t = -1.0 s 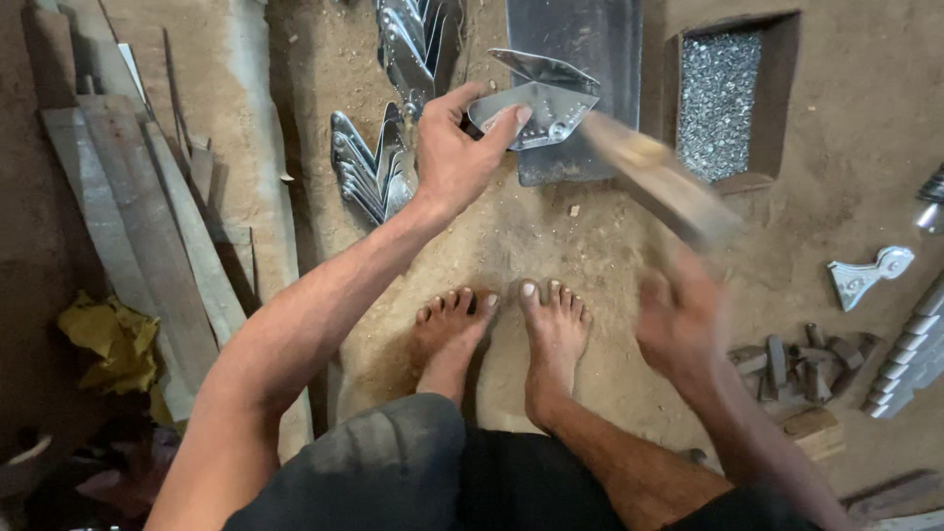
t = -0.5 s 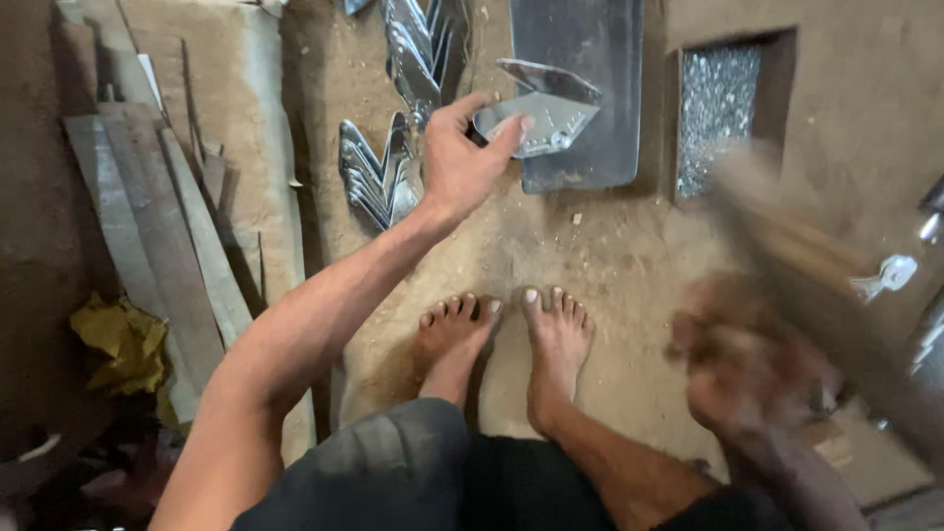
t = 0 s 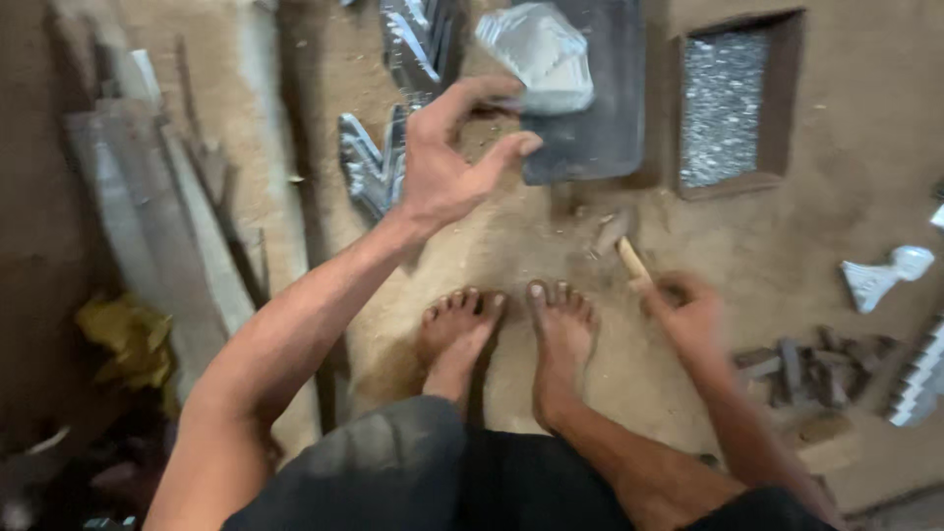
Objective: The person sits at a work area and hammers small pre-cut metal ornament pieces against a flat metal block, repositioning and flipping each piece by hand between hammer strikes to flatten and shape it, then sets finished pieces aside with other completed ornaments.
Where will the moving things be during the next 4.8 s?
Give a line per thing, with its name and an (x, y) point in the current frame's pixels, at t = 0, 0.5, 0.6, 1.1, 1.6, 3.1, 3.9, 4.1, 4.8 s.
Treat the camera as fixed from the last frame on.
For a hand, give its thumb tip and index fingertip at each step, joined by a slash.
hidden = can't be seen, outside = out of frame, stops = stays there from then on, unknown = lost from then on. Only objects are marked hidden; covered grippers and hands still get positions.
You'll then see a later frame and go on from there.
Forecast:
wooden-handled hammer: (631, 260) (618, 282) (618, 282) (618, 282) (618, 282) (676, 225) (681, 235) (846, 381) (615, 289)
folded shiny metal ornament: hidden hidden hidden (428, 57) (576, 50) (597, 90) (588, 77) (586, 78) (570, 86)
left hand: (527, 126)/(509, 88) (432, 167)/(406, 136) (452, 151)/(422, 59) (430, 121)/(405, 34) (542, 52)/(541, 7) (555, 107)/(568, 52) (549, 90)/(562, 41) (550, 88)/(561, 42) (557, 106)/(529, 87)
right hand: (658, 290)/(662, 285) (657, 241)/(651, 242) (654, 236)/(648, 234) (647, 242)/(648, 238) (550, 155)/(586, 126) (655, 264)/(666, 264) (650, 260)/(664, 255) (659, 266)/(661, 267) (674, 263)/(672, 256)

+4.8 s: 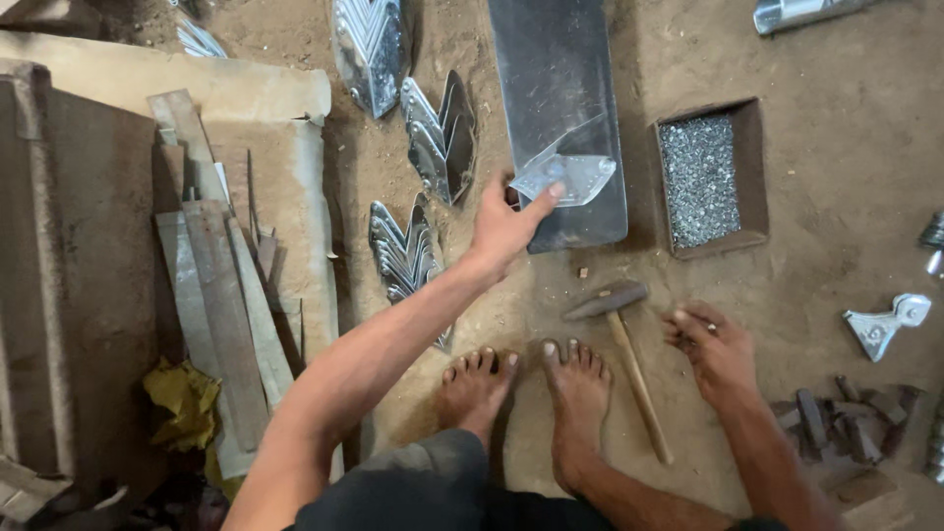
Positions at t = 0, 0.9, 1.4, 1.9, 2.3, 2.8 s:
wooden-handled hammer: (622, 341) (622, 341) (622, 341) (657, 336) (631, 252) (696, 299)
folded shiny metal ornament: (565, 170) (511, 158) (531, 175) stops
left hand: (555, 187)/(530, 171) (491, 166)/(493, 175) (518, 175)/(510, 181) stops
right hand: (684, 319)/(681, 312) (634, 291)/(638, 290) (651, 369)/(653, 369) (667, 377)/(679, 362) (654, 315)/(673, 327) (677, 340)/(696, 333)

